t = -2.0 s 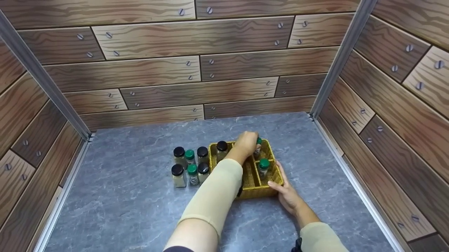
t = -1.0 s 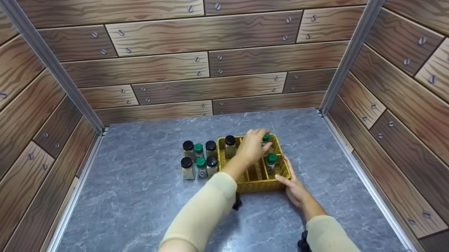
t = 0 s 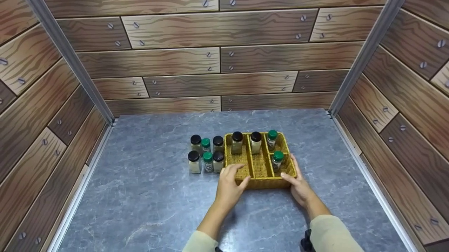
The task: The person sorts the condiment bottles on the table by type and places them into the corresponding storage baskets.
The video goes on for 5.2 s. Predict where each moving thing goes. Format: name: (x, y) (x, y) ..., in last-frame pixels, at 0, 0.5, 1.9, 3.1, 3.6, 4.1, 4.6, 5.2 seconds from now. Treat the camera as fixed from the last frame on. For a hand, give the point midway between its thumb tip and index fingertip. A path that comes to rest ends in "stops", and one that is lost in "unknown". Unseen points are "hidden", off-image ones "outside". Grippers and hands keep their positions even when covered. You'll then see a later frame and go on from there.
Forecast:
black-capped jar of pale spice: (194, 162) (194, 162) (194, 162) (194, 163) (191, 163) (194, 160) (212, 152) (241, 155)
left hand: (253, 172) (225, 181) (202, 156) (206, 159) (203, 159) (205, 155) (224, 149) (253, 149)

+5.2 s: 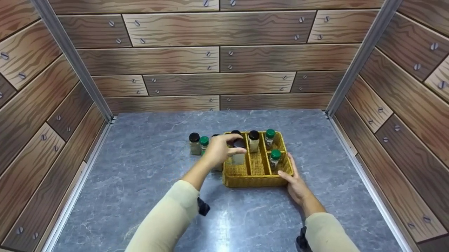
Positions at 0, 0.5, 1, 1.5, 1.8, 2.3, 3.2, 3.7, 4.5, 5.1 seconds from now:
black-capped jar of pale spice: (239, 153) (253, 148) (257, 152) stops
left hand: (251, 147) (265, 143) (269, 146) (268, 150) (267, 150) (268, 149) (263, 153) (250, 156) (218, 161) (211, 154)

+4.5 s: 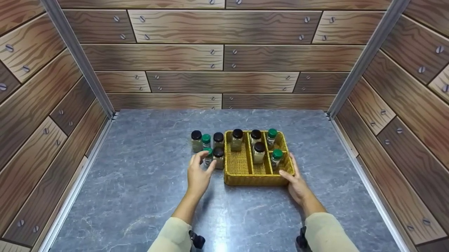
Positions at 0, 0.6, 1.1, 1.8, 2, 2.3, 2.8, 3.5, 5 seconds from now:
green-capped spice bottle: (208, 157) (208, 157) (208, 158) (207, 158) (206, 158) (203, 157) (212, 150) (246, 142) (273, 144)
left hand: (220, 159) (213, 152) (217, 154) (217, 155) (216, 155) (214, 152) (223, 146) (256, 138) (283, 143)

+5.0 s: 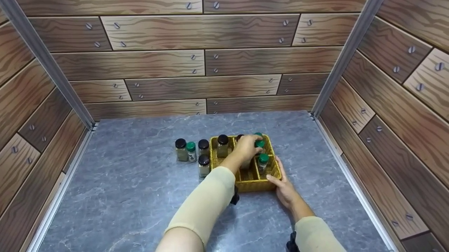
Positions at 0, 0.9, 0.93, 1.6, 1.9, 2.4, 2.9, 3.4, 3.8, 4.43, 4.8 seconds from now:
black-capped jar of pale spice: (204, 166) (204, 166) (204, 166) (204, 166) (204, 166) (204, 166) (203, 167) (203, 167) (203, 167) (201, 166) (215, 163)
left hand: (269, 146) (268, 147) (268, 146) (247, 144) (228, 147) (215, 157) (214, 162) (214, 162) (213, 162) (214, 161) (227, 158)

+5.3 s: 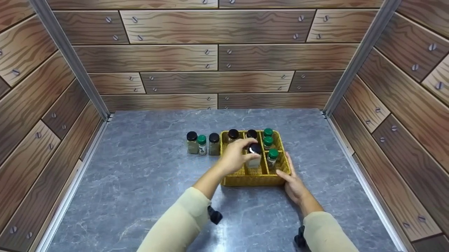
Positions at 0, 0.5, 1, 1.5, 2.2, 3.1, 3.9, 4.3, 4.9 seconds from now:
black-capped jar of pale spice: (254, 155) (258, 162) stops
left hand: (265, 151) (269, 158) (267, 162) (266, 162) (263, 162) (219, 167) (195, 142) (200, 138) (202, 139)

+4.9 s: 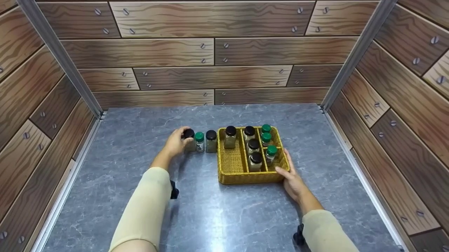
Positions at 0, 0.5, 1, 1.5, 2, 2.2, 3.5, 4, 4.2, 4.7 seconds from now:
black-capped jar of greenish spice: (189, 140) (187, 144) (186, 149) (195, 151) (211, 143) (218, 143) (233, 151) stops
left hand: (199, 137) (197, 140) (196, 146) (206, 147) (222, 142) (229, 141) (242, 145) stops

